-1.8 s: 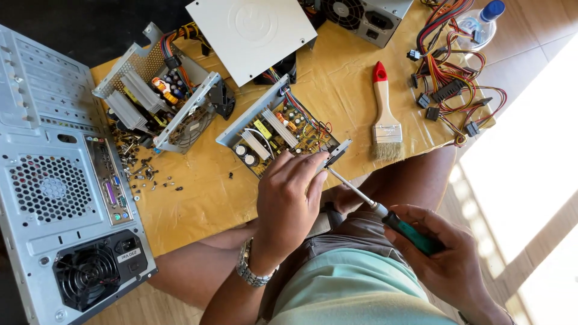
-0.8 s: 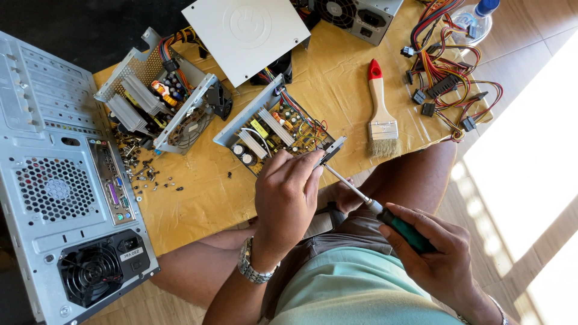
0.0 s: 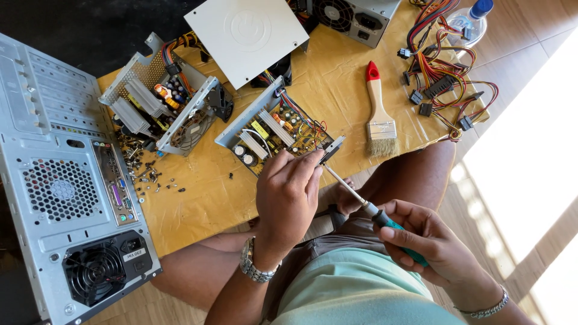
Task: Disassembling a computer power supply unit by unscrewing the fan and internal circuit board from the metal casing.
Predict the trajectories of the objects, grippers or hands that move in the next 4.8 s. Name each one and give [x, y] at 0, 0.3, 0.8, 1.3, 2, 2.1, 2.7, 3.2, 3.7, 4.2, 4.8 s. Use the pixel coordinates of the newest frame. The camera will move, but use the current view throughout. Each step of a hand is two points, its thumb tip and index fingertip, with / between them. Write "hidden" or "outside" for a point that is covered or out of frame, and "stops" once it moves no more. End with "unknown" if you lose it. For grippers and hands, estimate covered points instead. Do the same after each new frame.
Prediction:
right hand: [384, 235]/[378, 221] [387, 223]/[377, 226] [388, 228]/[377, 222] [387, 217]/[371, 218] [376, 225]/[373, 217] [380, 213]/[364, 221] [379, 211]/[375, 230] [374, 225]/[370, 214] [381, 205]/[363, 223] [382, 203]/[367, 221] [387, 212]/[369, 222]

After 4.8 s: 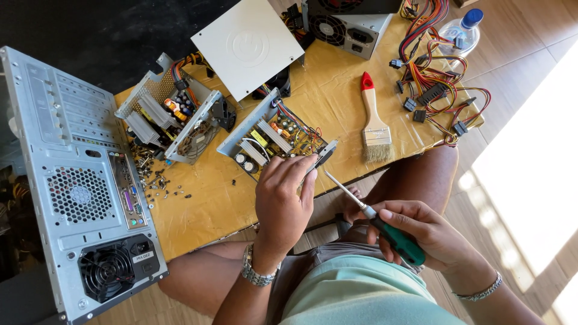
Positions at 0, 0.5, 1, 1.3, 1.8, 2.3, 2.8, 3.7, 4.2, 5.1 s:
green-handled screwdriver: [373, 215] [390, 169] [336, 101] [319, 92] stops
power supply base with circuit board and fan: [275, 143] [276, 144] [275, 172] [273, 176] [273, 176] [257, 165] [252, 167] [266, 164] [270, 159] [271, 147]
left hand: [313, 167]/[316, 154] [319, 172]/[316, 163] [306, 204]/[305, 200] [287, 212]/[274, 193] [257, 235]/[212, 166] [250, 212]/[190, 158] [216, 176]/[210, 168] [263, 211]/[257, 188] [256, 194]/[242, 175] [228, 163]/[229, 154]
right hand: [381, 214]/[365, 224] [393, 195]/[385, 158] [324, 139]/[329, 110] [323, 142]/[322, 120] [308, 145]/[310, 130] [307, 142]/[311, 129] [307, 146]/[312, 134] [309, 139]/[311, 132] [314, 140]/[313, 134] [354, 142]/[334, 129]

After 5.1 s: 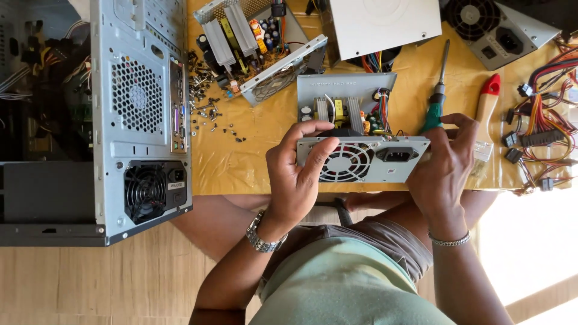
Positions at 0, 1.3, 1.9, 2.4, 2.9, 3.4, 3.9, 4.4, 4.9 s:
green-handled screwdriver: [438, 93] [442, 232] [444, 227] [426, 221] [436, 222] [446, 230] [453, 225] [445, 230] [418, 244]
power supply base with circuit board and fan: [354, 131] [372, 124] [373, 123] [369, 127] [379, 131] [382, 129] [381, 123] [382, 125] [381, 132]
left hand: [332, 142]/[330, 130] [369, 166]/[368, 141] [372, 167]/[371, 144] [375, 179]/[371, 154] [387, 185]/[388, 162] [417, 179]/[426, 159] [411, 173]/[422, 155] [412, 174]/[422, 158] [372, 197]/[369, 182]
right hand: [444, 162]/[431, 140] [444, 253]/[453, 240] [445, 240]/[452, 238] [422, 240]/[437, 232] [440, 237]/[446, 228] [439, 248]/[458, 234] [455, 243]/[466, 233] [439, 252]/[456, 230] [418, 267]/[434, 244]

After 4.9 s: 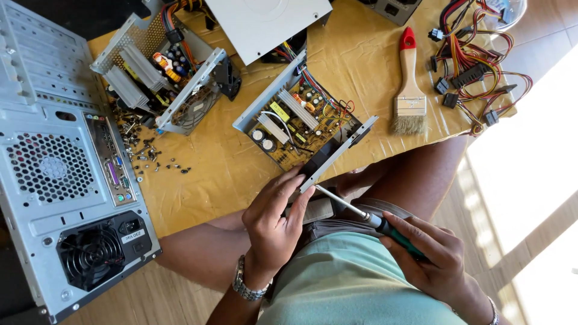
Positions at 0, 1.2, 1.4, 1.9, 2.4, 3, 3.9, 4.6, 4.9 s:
green-handled screwdriver: [373, 220] [385, 206] [385, 206] [386, 206] [387, 209] [381, 213] [376, 202] [370, 198] [368, 200]
power supply base with circuit board and fan: [303, 124] [290, 110] [291, 111] [297, 110] [304, 112] [310, 110] stops
left hand: [311, 190]/[302, 177] [307, 174]/[295, 156] [308, 173]/[295, 156] [316, 172]/[305, 158] [319, 172]/[313, 159] [323, 175]/[317, 159] [325, 169]/[313, 157] [320, 169]/[323, 161] [319, 169]/[319, 162]
right hand: [384, 242]/[390, 215] [390, 223]/[401, 199] [391, 221]/[401, 200] [396, 235]/[399, 198] [404, 222]/[381, 218] [395, 221]/[389, 247] [387, 217]/[380, 202] [376, 210]/[381, 197] [374, 213]/[379, 195]

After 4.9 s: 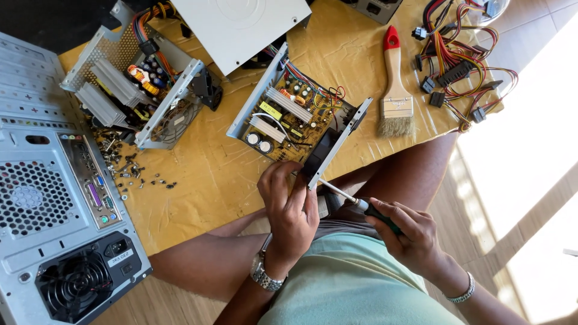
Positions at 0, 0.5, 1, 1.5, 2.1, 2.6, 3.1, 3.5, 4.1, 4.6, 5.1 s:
green-handled screwdriver: [363, 206] [380, 209] [365, 124] [290, 116] [222, 155] stops
power supply base with circuit board and fan: [298, 116] [303, 116] [270, 141] [255, 148] [254, 152] [256, 152] [264, 181] [260, 200] [262, 204] [267, 199] [259, 202]
light gray metal power supply cover: [240, 22] [240, 22] [240, 22] [240, 22] [240, 22] outside [267, 102] [252, 142] [262, 144] stops
left hand: [310, 180]/[311, 173] [314, 182]/[316, 171] [263, 204]/[261, 194] [256, 215]/[249, 209] [255, 223]/[247, 207] [258, 225]/[248, 208] [258, 232]/[245, 212] [254, 240]/[226, 208] [253, 233]/[222, 210] [254, 218]/[228, 206] [249, 218]/[222, 208]
right hand: [369, 220]/[374, 201] [388, 225]/[382, 211] [369, 157]/[365, 128] [326, 124]/[327, 90] [300, 59]/outside [308, 29]/outside [351, 154]/[213, 51] [314, 186]/[204, 112] [308, 188]/[223, 123] [308, 185]/[227, 125] [310, 182]/[230, 124]

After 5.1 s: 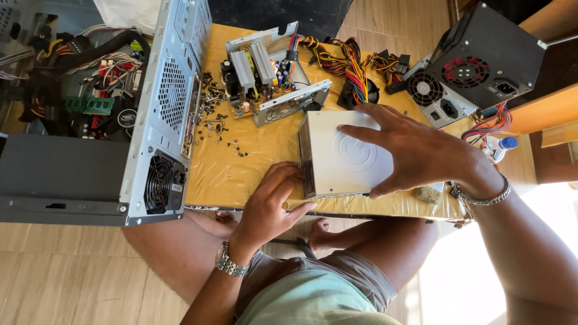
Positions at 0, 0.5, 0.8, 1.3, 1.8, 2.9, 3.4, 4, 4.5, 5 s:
power supply base with circuit board and fan: [336, 193] [308, 175] [307, 176] [339, 157] [365, 149] [400, 149] [400, 149] [402, 149] [403, 152] [415, 158]
light gray metal power supply cover: [350, 153] [346, 155] [342, 156] [345, 149] [369, 142] [405, 143] [405, 144] [407, 144] [408, 147] [422, 148]
left hand: [318, 204]/[303, 185] [315, 200]/[301, 185] [315, 201]/[302, 183] [322, 208]/[306, 170] [367, 201]/[336, 144] [420, 167]/[389, 111] [415, 168]/[392, 116] [419, 169]/[395, 117] [420, 174]/[400, 126] [445, 170]/[422, 89]
right hand: [374, 198]/[341, 129] [372, 201]/[338, 133] [342, 218]/[312, 129] [351, 197]/[336, 119] [375, 196]/[396, 107] [407, 187]/[392, 146] [406, 185]/[392, 146] [407, 189]/[396, 146] [424, 211]/[404, 143] [540, 194]/[513, 103]

